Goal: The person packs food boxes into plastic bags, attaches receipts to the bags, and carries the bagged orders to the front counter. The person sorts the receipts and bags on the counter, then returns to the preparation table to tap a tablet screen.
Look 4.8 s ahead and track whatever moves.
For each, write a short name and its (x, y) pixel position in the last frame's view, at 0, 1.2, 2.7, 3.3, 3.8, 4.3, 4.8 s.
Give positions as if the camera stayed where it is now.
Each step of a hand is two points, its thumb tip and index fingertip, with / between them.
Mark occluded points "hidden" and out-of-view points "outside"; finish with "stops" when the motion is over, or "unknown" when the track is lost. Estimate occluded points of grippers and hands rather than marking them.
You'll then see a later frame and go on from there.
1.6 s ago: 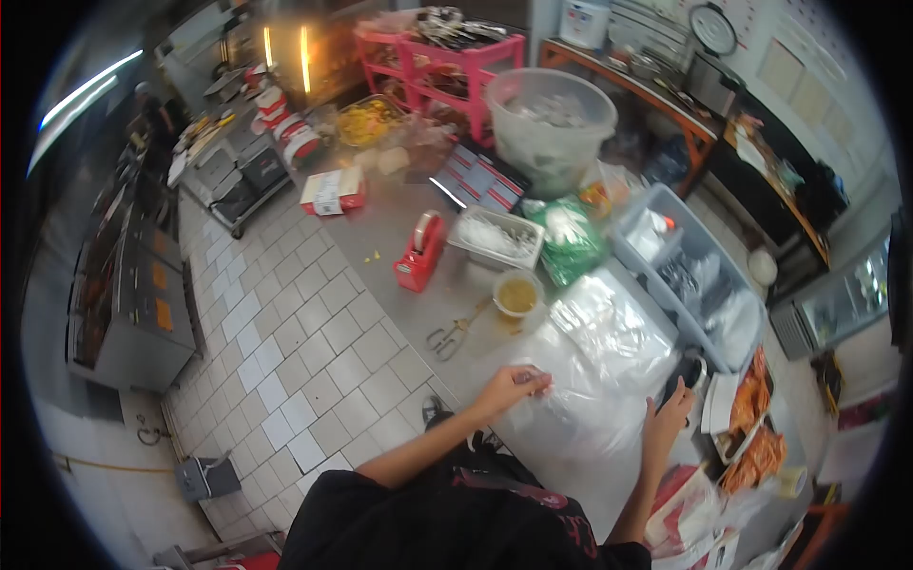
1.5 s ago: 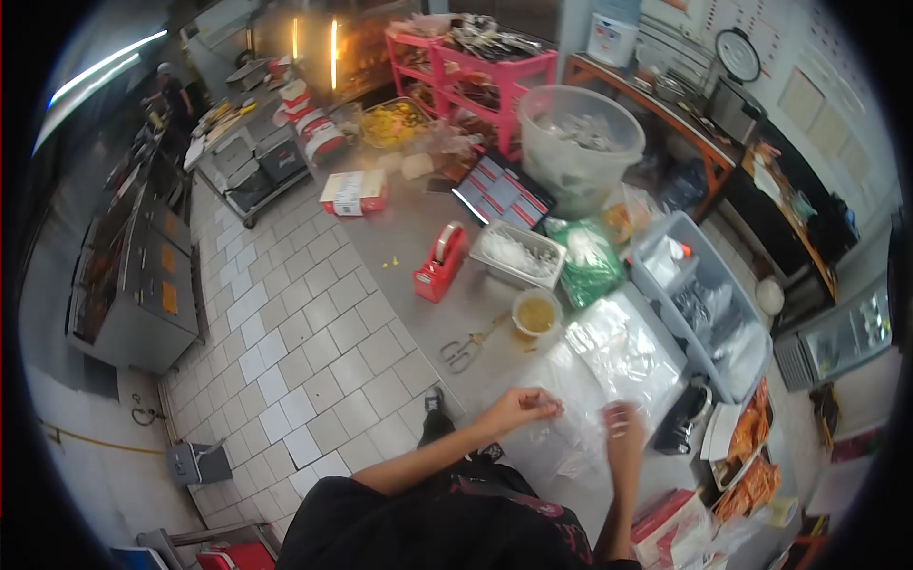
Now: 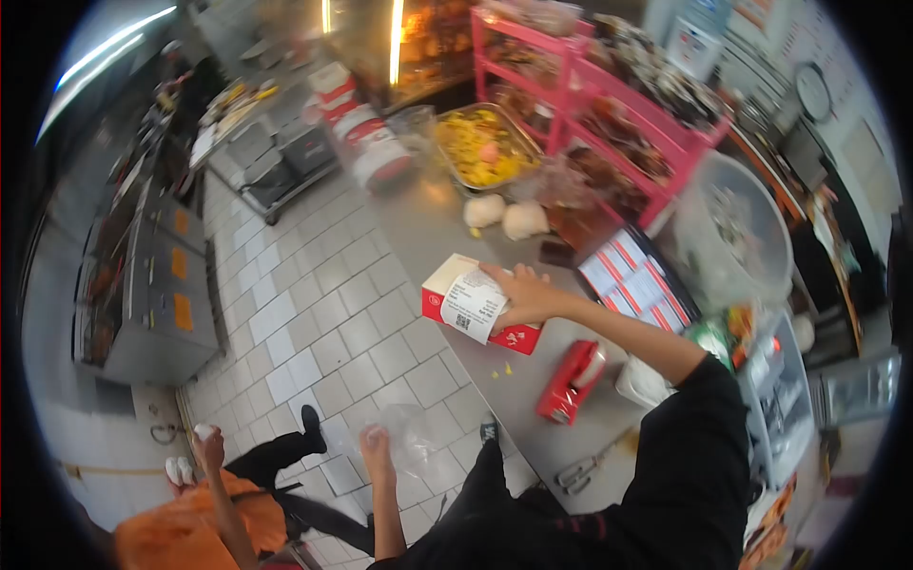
clear plastic bag: (397, 442) (520, 525) outside outside (708, 553) outside outside
cream and red food box: (482, 305) (706, 493) (646, 554) outside (684, 552) (677, 569) (660, 565)
white paper receipt: (472, 305) (697, 552) (707, 554) stops
left hand: (386, 434)/(380, 427) (497, 518)/(500, 510) outside outside/(719, 566) (686, 566)/(683, 544) outside/(742, 554) outside/(680, 565)
right hand: (495, 335)/(487, 264) outside/(708, 553) outside/(667, 557) (775, 560)/(768, 556) (801, 332)/(796, 332) outside outside/(729, 563)

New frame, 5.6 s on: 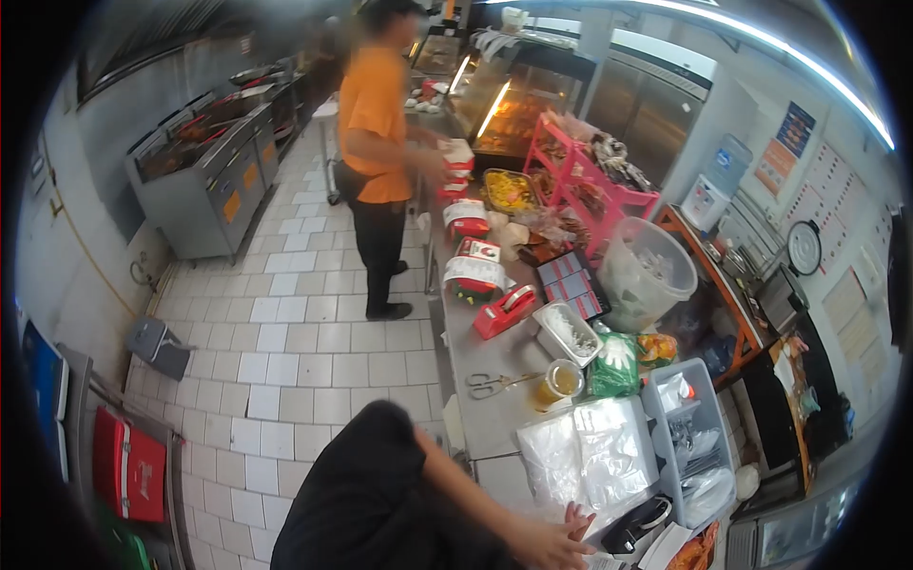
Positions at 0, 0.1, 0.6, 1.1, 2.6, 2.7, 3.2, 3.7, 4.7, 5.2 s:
clear plastic bag: (514, 511) (505, 512) (532, 516) (538, 487) (546, 488) (547, 491) (540, 503) (536, 508) (536, 496) (536, 498)
cream and red food box: (543, 507) (541, 510) (532, 519) (567, 484) (536, 480) (537, 482) (534, 489) (536, 489) stops
left hand: outside (528, 567)/outside (529, 455)/(548, 445) (522, 434)/(542, 447) (523, 500)/(540, 492) (522, 500)/(541, 493) (522, 498)/(547, 498) (528, 496)/(542, 491) (520, 500)/(529, 483) (522, 501)/(532, 495)
right hand: (563, 517)/(583, 505) (557, 508)/(573, 495) (535, 488)/(539, 479) (545, 487)/(553, 473) (596, 337)/(596, 335) (600, 340)/(599, 337) (619, 353)/(619, 345) (536, 520)/(542, 507) (543, 510)/(548, 502) (541, 507)/(543, 504)

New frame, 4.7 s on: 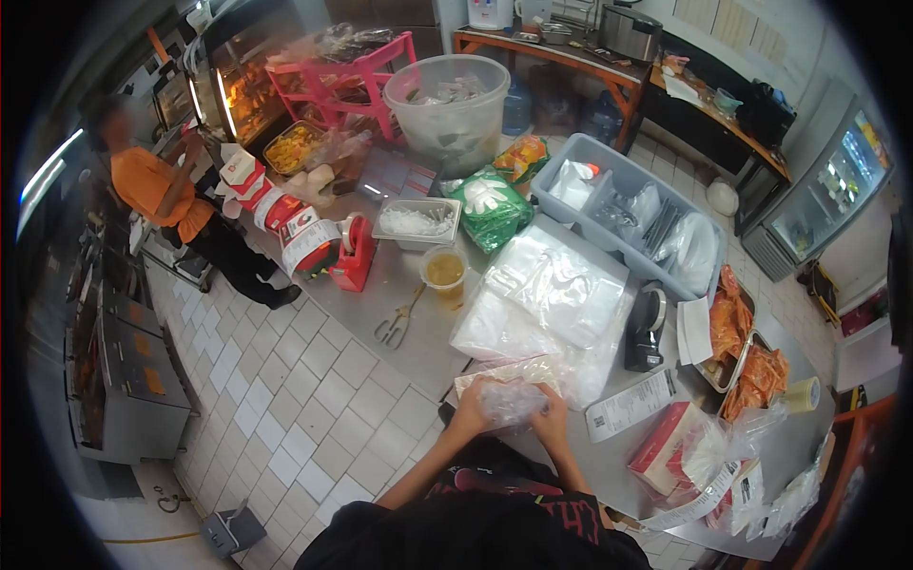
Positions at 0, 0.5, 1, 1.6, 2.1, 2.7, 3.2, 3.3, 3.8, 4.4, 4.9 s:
clear plastic bag: (511, 396) (511, 399) (493, 391) (472, 384) (469, 388) (461, 386) (475, 379) (475, 379) (475, 379) (487, 402) (600, 425)
cream and red food box: (509, 385) (510, 385) (516, 394) (511, 394) (514, 398) (506, 399) (522, 391) (522, 391) (522, 391) (522, 398) (628, 423)
white paper receipt: (631, 405) (631, 405) (632, 403) (555, 400) (559, 410) (554, 419) (565, 409) (565, 409) (565, 409) (534, 407) (636, 417)
left hand: (504, 407)/(499, 385) (505, 409)/(509, 396) (438, 383)/(433, 353) (540, 403)/(546, 381) (539, 415)/(551, 384) (535, 423)/(554, 391) (595, 384)/(597, 373) (628, 390)/(634, 390) (647, 381)/(645, 383) (533, 355)/(529, 351) (640, 369)/(640, 370)
right hand: (530, 402)/(529, 390) (526, 402)/(526, 397) (633, 415)/(648, 416) (595, 404)/(603, 387) (651, 379)/(652, 380) (548, 369)/(571, 382) (658, 340)/(661, 346) (659, 341)/(657, 347) (624, 454)/(624, 456) (515, 428)/(529, 423) (589, 461)/(616, 452)

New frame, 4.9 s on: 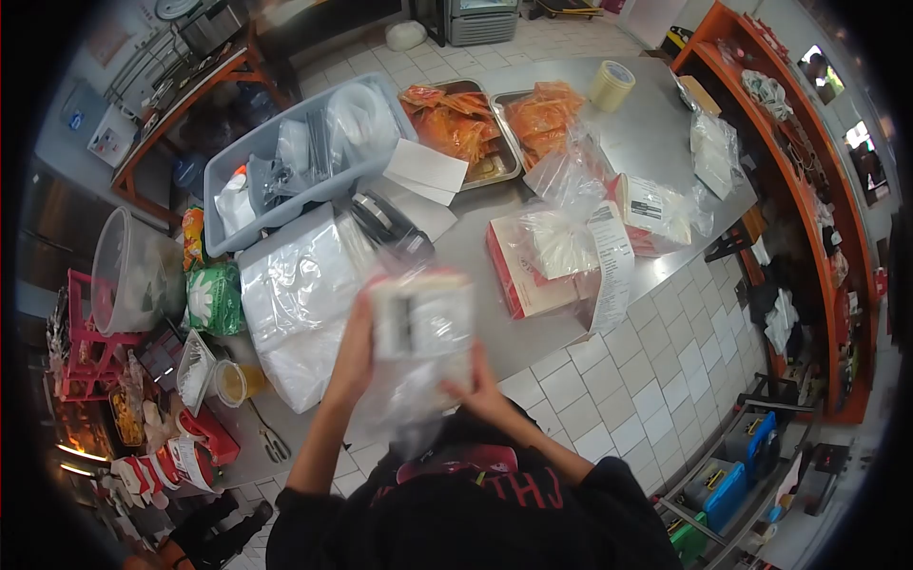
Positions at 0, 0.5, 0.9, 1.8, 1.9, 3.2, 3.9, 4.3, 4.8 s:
clear plastic bag: (414, 356) (602, 237) stops
cream and red food box: (422, 335) (606, 248) stops
clear plastic bag: hidden hidden (261, 310) (264, 304) (255, 319) (273, 412) (236, 448) (229, 506) (261, 551)
clear plastic bag: hidden hidden hidden (254, 147) (254, 154) (323, 224) (297, 160) stops
left hand: (360, 299)/(381, 286) (365, 408)/(377, 404) (187, 477)/(192, 476) (198, 428)/(197, 383) (173, 438)/(169, 386) (263, 440)/(267, 430) (241, 475)/(250, 455) (226, 522)/(210, 515) outside/(257, 569)
right hand: (451, 380)/(472, 340) (633, 266)/(641, 267) (303, 312)/(303, 305) (340, 183)/(351, 158) (344, 187)/(355, 162) (282, 272)/(290, 242) (247, 482)/(251, 482) (243, 479)/(245, 482) (201, 497)/(198, 478)

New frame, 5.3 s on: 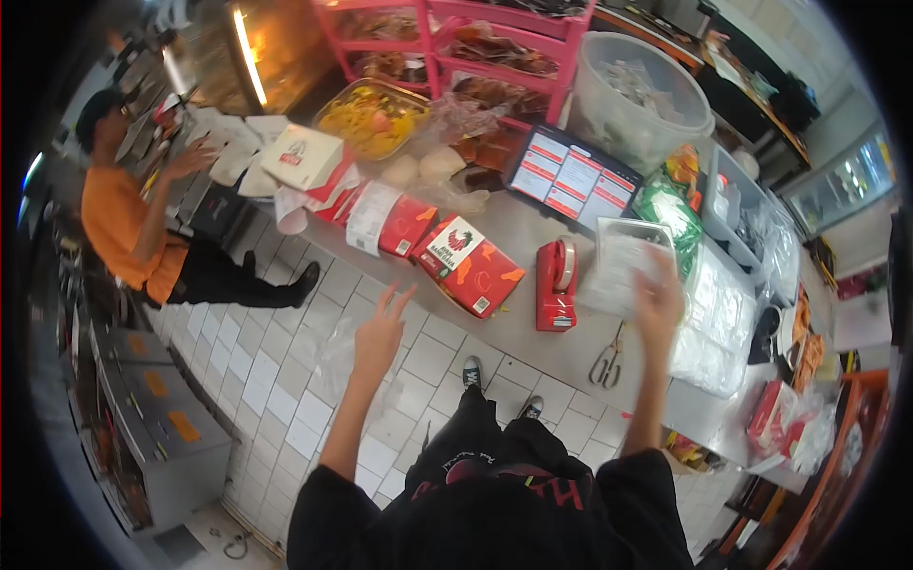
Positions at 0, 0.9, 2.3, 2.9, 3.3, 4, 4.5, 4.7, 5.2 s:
clear plastic bag: (354, 368) (445, 359) (406, 357) (695, 407) (753, 400) (777, 398) (745, 394) (722, 399) (754, 395)
red food box with rooster logo: (468, 265) (482, 274) (475, 264) (807, 331) (725, 397) (759, 402) (745, 391) (729, 396) (748, 391)
white paper receipt: (622, 274) (726, 369) stops
left hand: (405, 328)/(412, 292) (472, 312)/(471, 276) (378, 362)/(369, 341) (743, 425)/(749, 402) (736, 359)/(736, 342) (789, 369)/(793, 348) (721, 418)/(718, 396) (691, 433)/(681, 420) (751, 418)/(756, 378)
right hand: (642, 277)/(655, 252) (568, 292)/(571, 299) (477, 294)/(435, 248) (797, 385)/(846, 325) (732, 428)/(768, 377) (769, 443)/(765, 420) (718, 203)/(720, 200) (710, 215)/(714, 210) (777, 418)/(771, 412)

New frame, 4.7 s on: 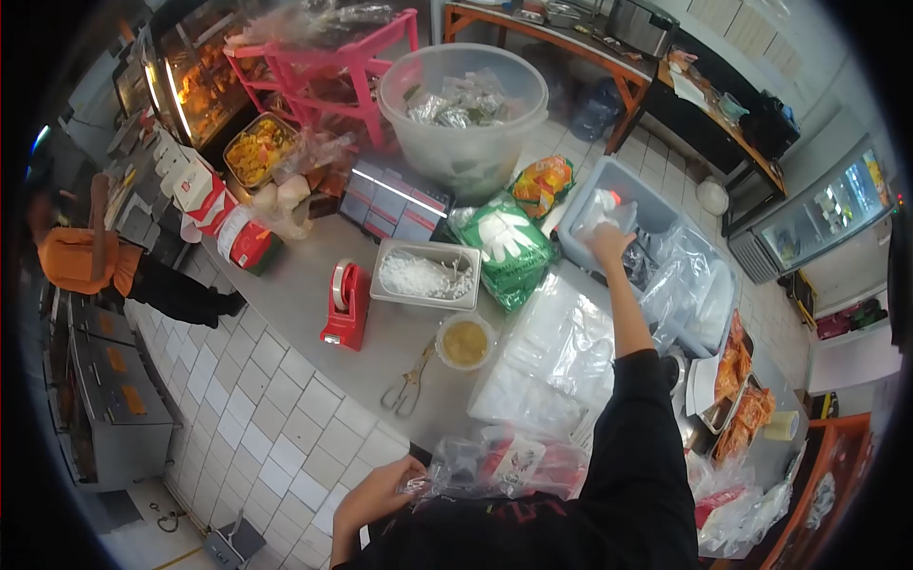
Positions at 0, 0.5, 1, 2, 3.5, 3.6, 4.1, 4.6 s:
clear plastic bag: (499, 467) (524, 479) (583, 504) (531, 481) (581, 536) stops
red food box with rooster logo: (531, 466) (543, 469) (594, 480) (555, 469) (565, 505) (559, 507) (568, 509) (575, 510)
left hand: (425, 491)/(422, 472) (474, 507)/(501, 457) (484, 507)/(490, 489) (479, 501)/(477, 479) (568, 552)/(592, 554) (553, 553)/(587, 556) (590, 427)/(598, 426) (594, 410)/(597, 387)
right hand: (589, 240)/(598, 234) (596, 517)/(586, 506) (666, 566)/(664, 558) (682, 192)/(681, 190) (558, 528)/(558, 505) (543, 540)/(535, 521) (538, 533)/(545, 528) (546, 531)/(553, 527)

